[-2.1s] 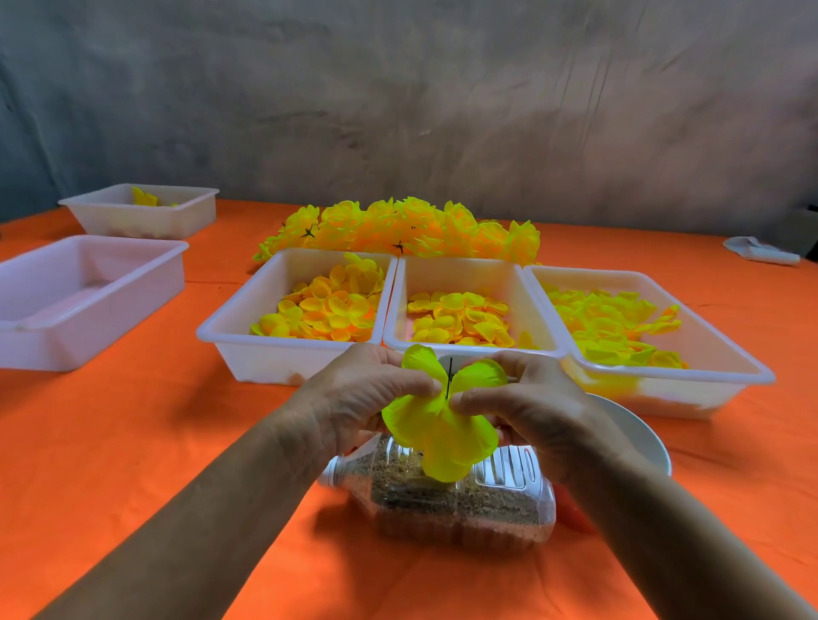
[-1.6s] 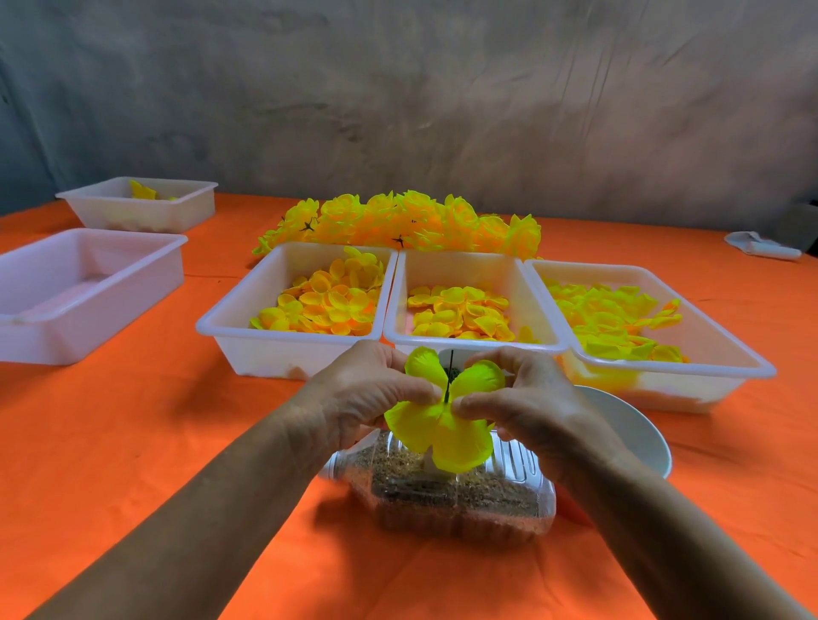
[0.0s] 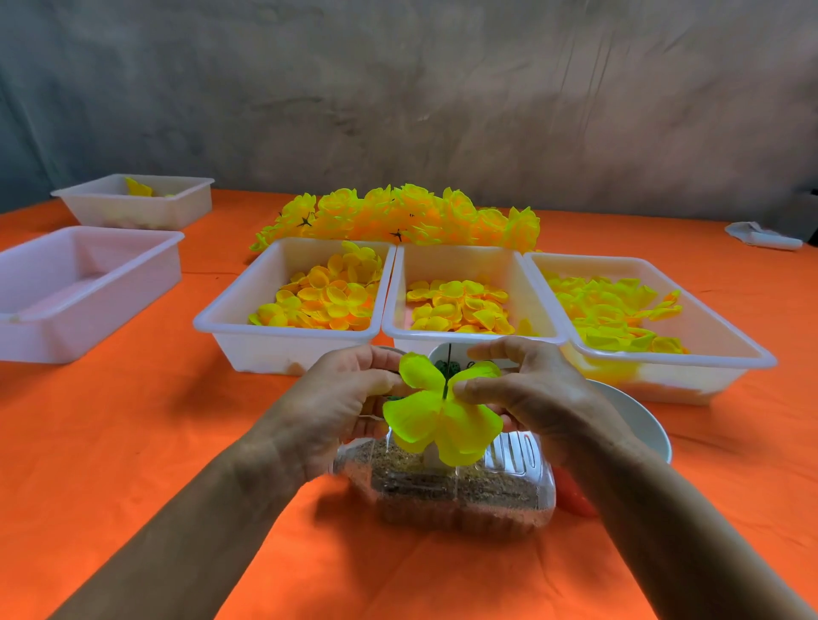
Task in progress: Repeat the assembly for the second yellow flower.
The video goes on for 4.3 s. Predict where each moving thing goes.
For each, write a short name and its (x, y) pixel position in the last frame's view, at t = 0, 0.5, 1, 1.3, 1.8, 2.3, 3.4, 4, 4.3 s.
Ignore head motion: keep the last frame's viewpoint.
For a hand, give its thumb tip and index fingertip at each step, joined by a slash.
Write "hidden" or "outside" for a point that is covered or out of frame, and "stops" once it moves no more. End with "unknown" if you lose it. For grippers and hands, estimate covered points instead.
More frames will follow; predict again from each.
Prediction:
yellow rounded petal layer: (444, 407) (448, 409) (447, 409) (446, 408) (443, 408) (439, 415) (437, 430) (435, 429) (438, 423)
yellow-green pointed petal layer: hidden hidden hidden hidden hidden hidden hidden (634, 262) (542, 275)
left hand: (404, 385)/(421, 370) (410, 422)/(407, 404) (407, 419)/(411, 395) (409, 418)/(412, 388) (444, 382)/(447, 366) (459, 404)/(462, 384) (452, 404)/(448, 397) (453, 401)/(451, 394) (455, 394)/(455, 378)
right hand: (444, 390)/(456, 349) (443, 389)/(453, 350) (447, 394)/(451, 350) (442, 390)/(446, 344) (443, 393)/(446, 348) (450, 399)/(454, 362) (604, 341)/(603, 344) (637, 244)/(647, 248) (540, 263)/(547, 260)

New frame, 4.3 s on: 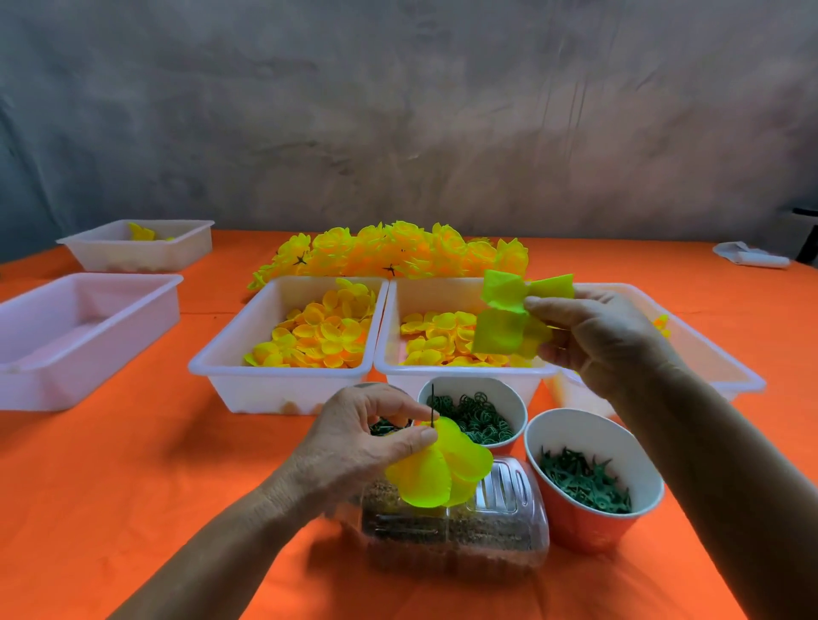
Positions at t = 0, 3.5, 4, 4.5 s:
yellow rounded petal layer: (436, 458) (441, 488) stops
yellow-green pointed petal layer: (521, 311) hidden (437, 401) (436, 399)

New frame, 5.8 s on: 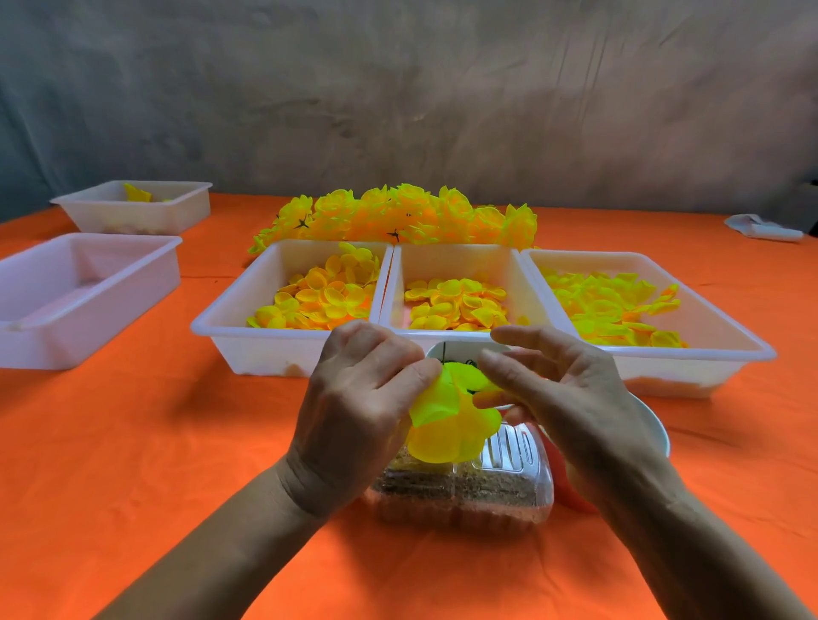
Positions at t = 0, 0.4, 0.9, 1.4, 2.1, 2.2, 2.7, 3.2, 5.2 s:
yellow-green pointed petal layer: (447, 387) (445, 384) (448, 385) (448, 397) (447, 404) (446, 407) (450, 415) (459, 403) (459, 405)
left hand: (416, 362)/(422, 358) (405, 367)/(416, 357) (426, 387)/(424, 393) (431, 394)/(425, 401) (448, 415)/(427, 421) (452, 377)/(429, 394) (455, 395)/(444, 395) (453, 393)/(440, 400) (456, 399)/(439, 399)
right hand: (477, 355)/(482, 332) (455, 364)/(459, 333) (447, 361)/(447, 338) (439, 380)/(440, 365) (440, 388)/(441, 380) (440, 388)/(441, 376) (442, 390)/(442, 376) (618, 334)/(610, 309) (579, 238)/(602, 233)

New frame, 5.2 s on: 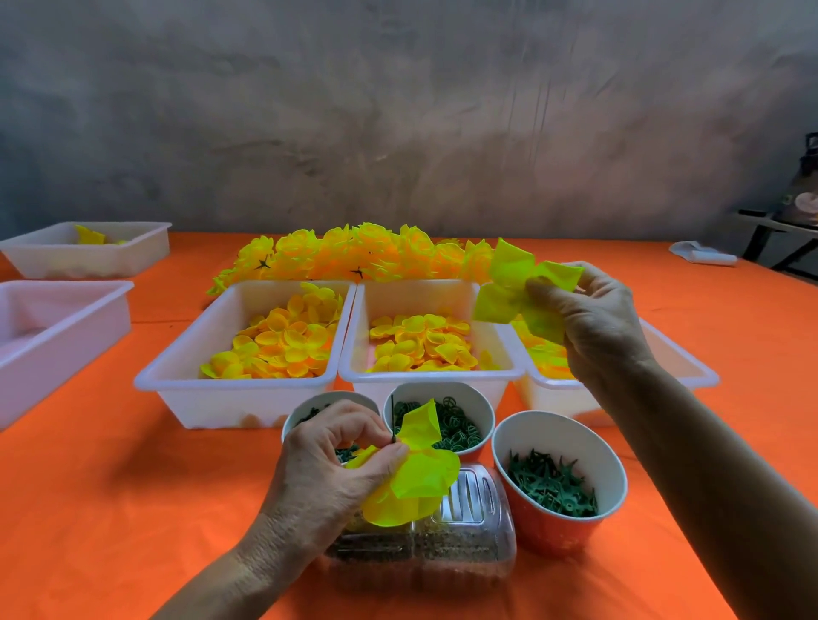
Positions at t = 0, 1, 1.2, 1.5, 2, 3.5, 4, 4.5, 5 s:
yellow-green pointed petal layer: (414, 458) (409, 470) (408, 471) (409, 472) (405, 472) (393, 474) stops
yellow-green pointed petal layer: (524, 290) (394, 386) (391, 385) (391, 389) (395, 400) (392, 407) stops
left hand: (412, 449)/(392, 454) (406, 442)/(395, 444) (407, 444)/(394, 447) (406, 443)/(390, 447) (405, 445)/(390, 444) (336, 403)/(370, 415) (382, 398)/(373, 411) (387, 398)/(394, 393) (385, 391)/(385, 408)
right hand: (525, 281)/(545, 276) (399, 405)/(396, 382) (394, 404)/(393, 381) (397, 407)/(402, 381) (400, 405)/(394, 399) (423, 405)/(401, 402) (428, 413)/(403, 392) (406, 394)/(407, 393) (421, 408)/(411, 387)

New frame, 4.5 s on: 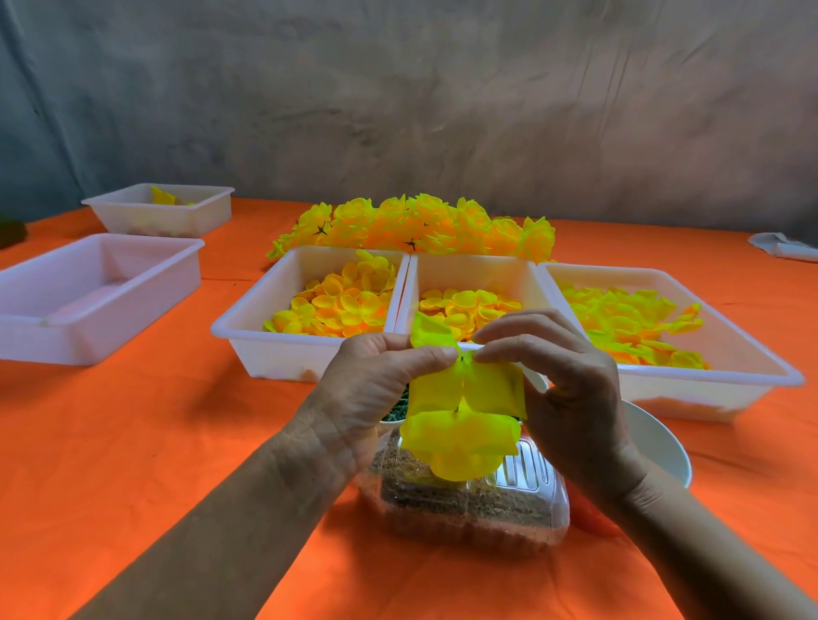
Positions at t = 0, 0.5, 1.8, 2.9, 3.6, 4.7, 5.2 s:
yellow-green pointed petal layer: (461, 368) (461, 371) (460, 401) (455, 414) (464, 422) (474, 427) (474, 430)
yellow-green pointed petal layer: hidden hidden hidden hidden hidden (627, 315) (623, 290)
left hand: (459, 358)/(465, 354) (452, 353)/(453, 369) (450, 385)/(449, 392) (440, 414)/(427, 411) (475, 407)/(463, 403) (474, 409)/(458, 411) (471, 412)/(459, 413)
right hand: (476, 356)/(475, 356) (485, 374)/(478, 352) (466, 389)/(465, 373) (458, 413)/(459, 412) (482, 421)/(476, 398) (627, 311)/(634, 300) (621, 295)/(628, 257)

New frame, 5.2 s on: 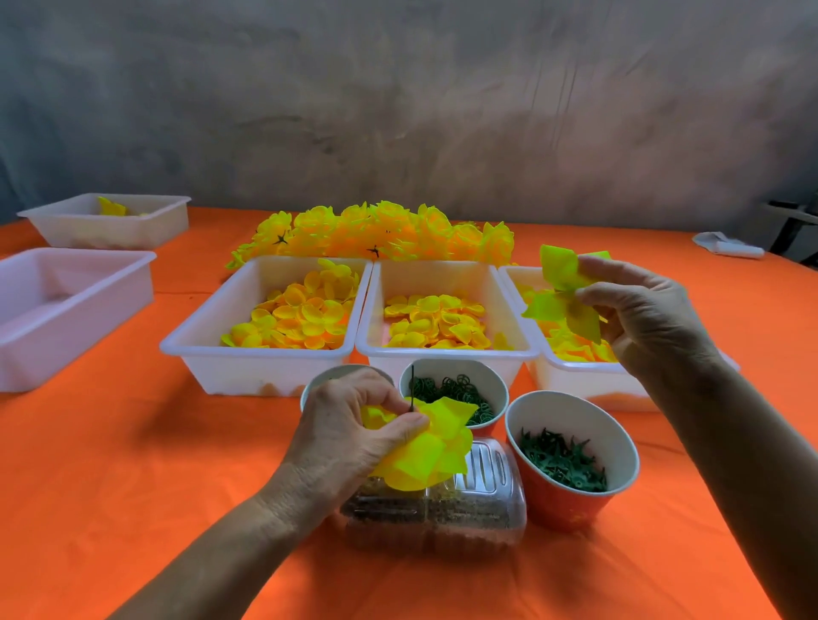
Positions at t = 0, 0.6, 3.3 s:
yellow-green pointed petal layer: (569, 291) (462, 338) (417, 376)
left hand: (427, 418)/(414, 420) (422, 424)/(417, 411) (405, 365)/(409, 352)
right hand: (568, 296)/(572, 260) (462, 328)/(457, 298) (420, 371)/(413, 356)

